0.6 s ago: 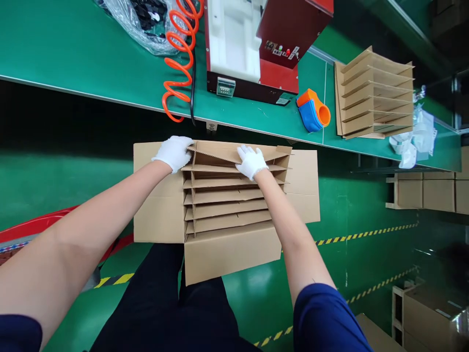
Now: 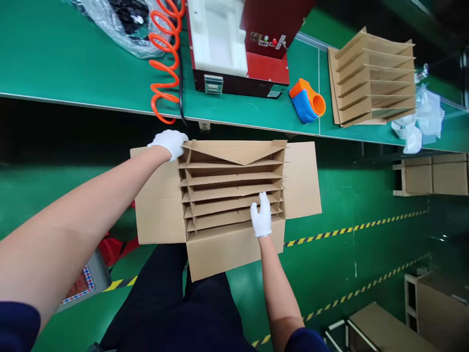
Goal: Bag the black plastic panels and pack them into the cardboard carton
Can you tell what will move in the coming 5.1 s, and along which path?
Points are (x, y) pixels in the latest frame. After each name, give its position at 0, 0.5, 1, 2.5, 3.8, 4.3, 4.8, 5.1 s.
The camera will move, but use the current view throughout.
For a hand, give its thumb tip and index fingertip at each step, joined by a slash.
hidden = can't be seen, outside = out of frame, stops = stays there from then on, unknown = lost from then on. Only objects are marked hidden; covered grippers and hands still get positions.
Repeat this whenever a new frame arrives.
cardboard divider grid: (232, 188) (229, 186) (228, 184) (244, 190) (234, 181) (239, 176) (236, 177) (233, 180)
right hand: (255, 204)/(259, 193) (282, 165)/(292, 159) (284, 189)/(290, 183) (315, 271)/(308, 259) (292, 188)/(283, 192) unknown

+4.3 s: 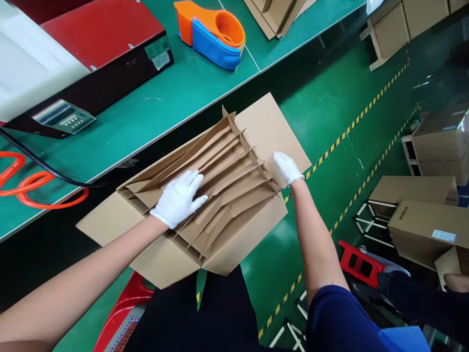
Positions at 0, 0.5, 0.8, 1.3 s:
left hand: (206, 196)/(205, 179) (191, 173)/(182, 153) (187, 174)/(180, 155) (202, 206)/(201, 187)

